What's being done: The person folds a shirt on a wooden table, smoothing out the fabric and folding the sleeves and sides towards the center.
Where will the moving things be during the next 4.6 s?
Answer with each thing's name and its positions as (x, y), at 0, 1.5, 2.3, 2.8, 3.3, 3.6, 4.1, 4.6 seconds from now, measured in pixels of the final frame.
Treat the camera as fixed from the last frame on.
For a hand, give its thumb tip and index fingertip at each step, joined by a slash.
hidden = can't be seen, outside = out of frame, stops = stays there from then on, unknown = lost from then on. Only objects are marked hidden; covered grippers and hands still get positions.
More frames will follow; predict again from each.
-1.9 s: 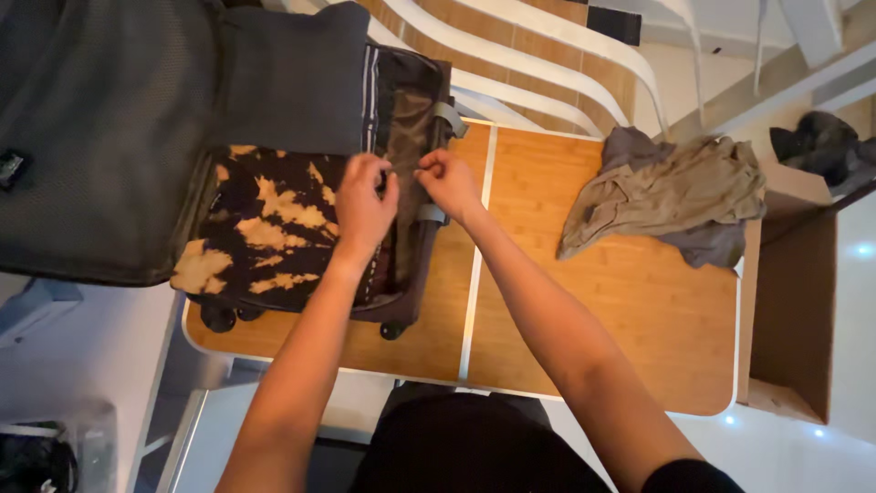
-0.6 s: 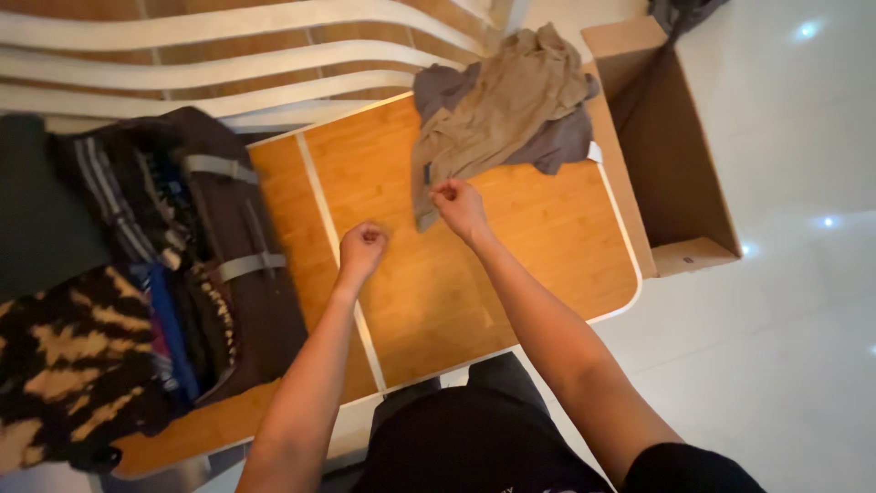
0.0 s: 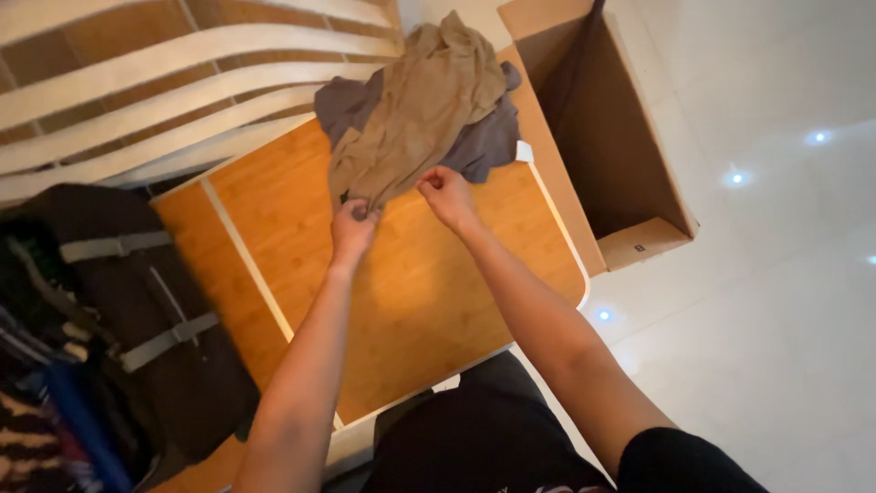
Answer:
olive-tan shirt: (415, 112) (409, 99) (422, 175) (444, 249) (449, 236) (442, 210) (448, 139) (445, 135)
gray shirt: (472, 141) (472, 141) (397, 129) (421, 197) (424, 185) (414, 151) (407, 83) (444, 211)
left hand: (376, 211)/(362, 203) (349, 183)/(344, 182) (340, 235)/(330, 238) (401, 321)/(391, 325) (425, 295)/(407, 280) (439, 267)/(420, 246) (438, 172)/(423, 163) (420, 118)/(405, 117)
right hand: (419, 182)/(422, 182) (416, 153)/(417, 149) (406, 232)/(409, 229) (460, 312)/(464, 304) (473, 300)/(470, 276) (466, 263)/(464, 242) (483, 178)/(481, 163) (478, 159)/(483, 155)

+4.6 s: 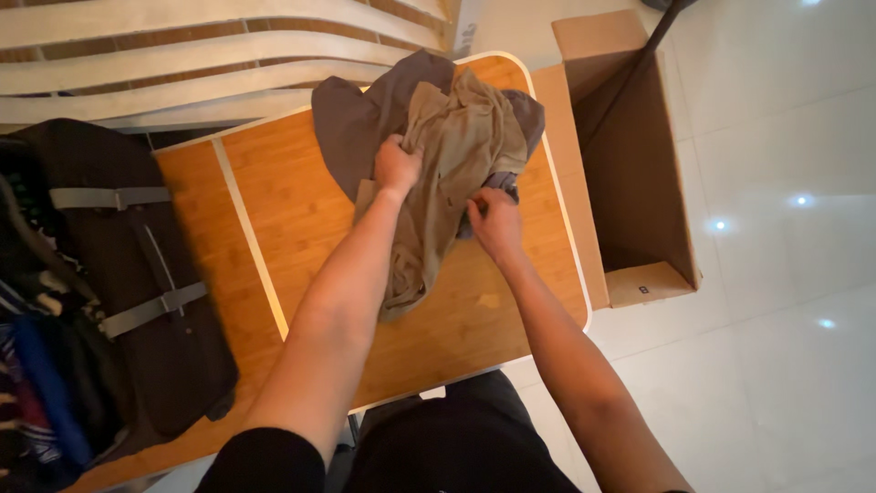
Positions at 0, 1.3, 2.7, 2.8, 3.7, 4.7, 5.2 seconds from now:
olive-tan shirt: (441, 171) (370, 260) (387, 295) (388, 296) (394, 320) (391, 278) (402, 271)
left hand: (420, 146)/(406, 142) (326, 264)/(331, 247) (319, 325)/(308, 306) (336, 338)/(325, 319) (365, 419)/(371, 406) (441, 283)/(441, 280) (459, 250)/(461, 249)
right hand: (470, 203)/(476, 200) (441, 242)/(445, 233) (470, 280)/(469, 267) (473, 286)/(474, 272) (505, 343)/(498, 337) (494, 323)/(501, 327) (493, 321)/(499, 319)

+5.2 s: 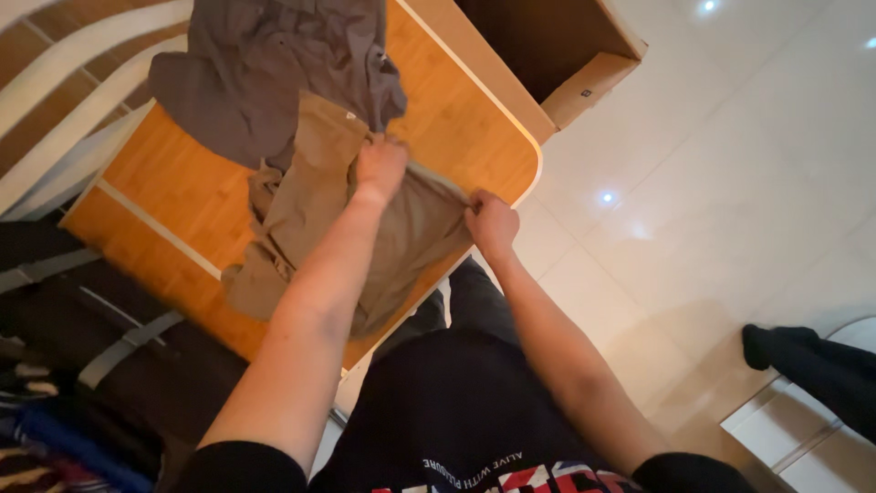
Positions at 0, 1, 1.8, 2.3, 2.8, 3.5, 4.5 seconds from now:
olive-tan shirt: (349, 212) (358, 193) (390, 247) (391, 272) (389, 263) (355, 298) (343, 315)
left hand: (397, 155)/(399, 152) (415, 131)/(425, 114) (380, 304)/(370, 296) (338, 344)/(328, 330) (299, 333)/(305, 327) (322, 419)/(326, 420) (264, 367)/(266, 372)
right hand: (469, 210)/(474, 205) (488, 173)/(498, 153) (417, 277)/(415, 266) (392, 351)/(386, 335) (379, 352)/(371, 339) (355, 341)/(355, 335) (269, 313)/(270, 312)

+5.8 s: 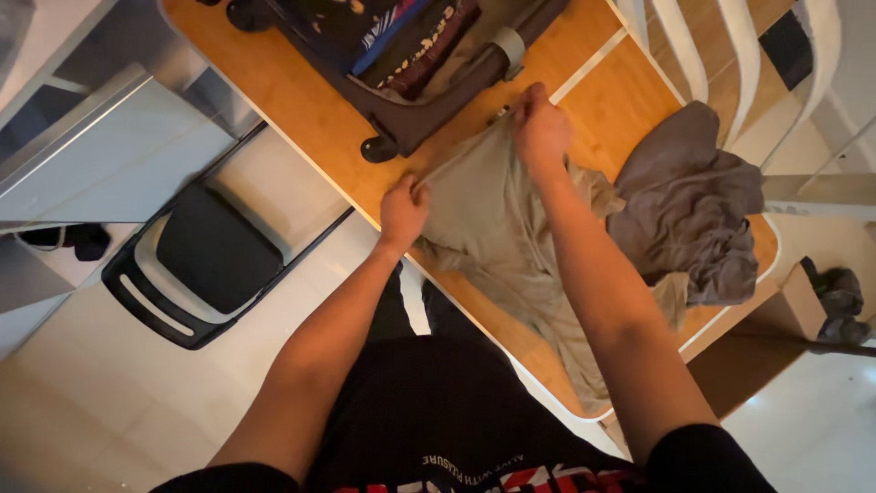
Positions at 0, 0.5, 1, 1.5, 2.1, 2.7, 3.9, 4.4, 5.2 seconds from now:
olive-tan shirt: (527, 240) (529, 233) (559, 230) (569, 233) (583, 212) (584, 201) (558, 225) (572, 244) (555, 255)
left hand: (426, 184)/(416, 174) (446, 188)/(441, 169) (553, 135)/(551, 132) (560, 122)/(559, 125) (554, 99)/(552, 83) (550, 112)/(557, 77) (398, 182)/(391, 189) (425, 219)/(415, 208) (494, 332)/(502, 322)
right hand: (522, 104)/(526, 98) (534, 137)/(539, 126) (602, 162)/(608, 154) (611, 165)/(621, 155) (672, 121)/(671, 118) (647, 123)/(652, 120) (454, 299)/(455, 289) (499, 300)/(505, 294) (605, 399)/(611, 394)

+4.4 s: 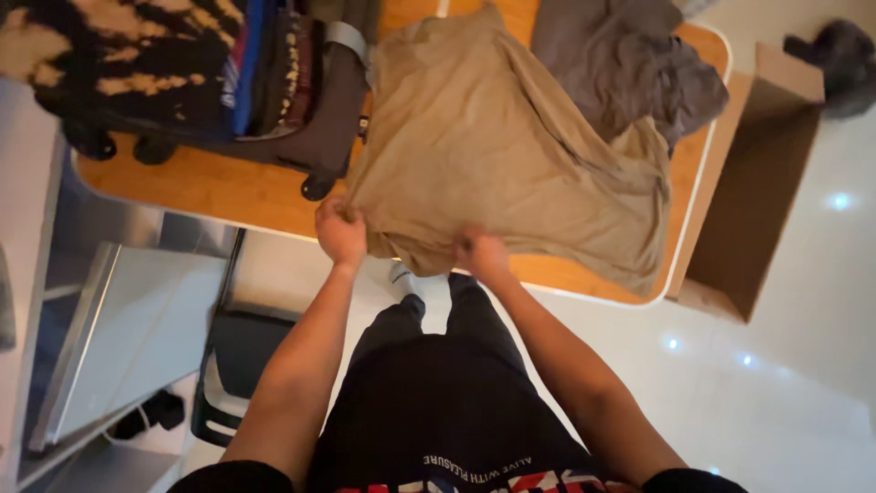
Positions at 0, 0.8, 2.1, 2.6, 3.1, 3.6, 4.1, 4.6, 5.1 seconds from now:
olive-tan shirt: (493, 164) (485, 182) (486, 143) (529, 126) (533, 120) (539, 118) (535, 111) (552, 114) (544, 123)
left hand: (354, 208)/(341, 203) (469, 277)/(473, 264) (574, 156)/(566, 141) (615, 123)/(627, 91) (666, 51)/(659, 53) (653, 118)/(654, 118) (627, 115)/(623, 117) (642, 126)/(661, 119) (654, 79)/(648, 71)
right hand: (457, 247)/(462, 239) (601, 287)/(604, 280) (612, 260)/(616, 268) (611, 236)/(621, 252) (617, 239)/(619, 244) (611, 239)/(616, 246) (609, 248)/(617, 249) (620, 245)/(636, 248) (642, 165)/(650, 169)

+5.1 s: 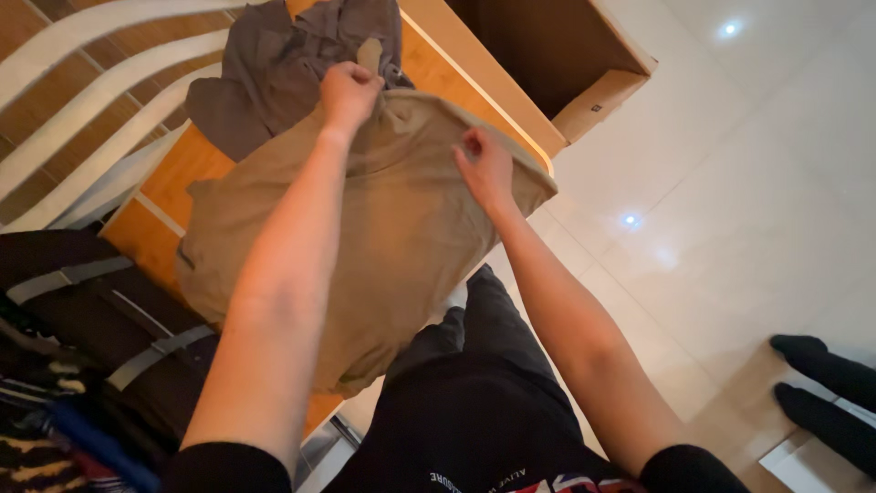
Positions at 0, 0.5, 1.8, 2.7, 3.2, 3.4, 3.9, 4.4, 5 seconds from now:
olive-tan shirt: (356, 233) (361, 242) (353, 220) (338, 212) (328, 212) (331, 213) (333, 224) (357, 254) (386, 274)
left hand: (379, 77)/(368, 78) (382, 85)/(356, 68) (375, 44)/(372, 17) (475, 184)/(486, 160) (484, 209)/(492, 168) (487, 221)/(495, 179) (477, 275)/(479, 239) (448, 345)/(437, 330) (480, 351)/(476, 345)
right hand: (457, 150)/(468, 141) (427, 138)/(436, 112) (471, 128)/(480, 106) (540, 203)/(558, 195) (533, 228)/(537, 230) (546, 219)/(549, 219) (535, 230)/(535, 235) (560, 229)/(565, 232) (578, 222)/(579, 226)

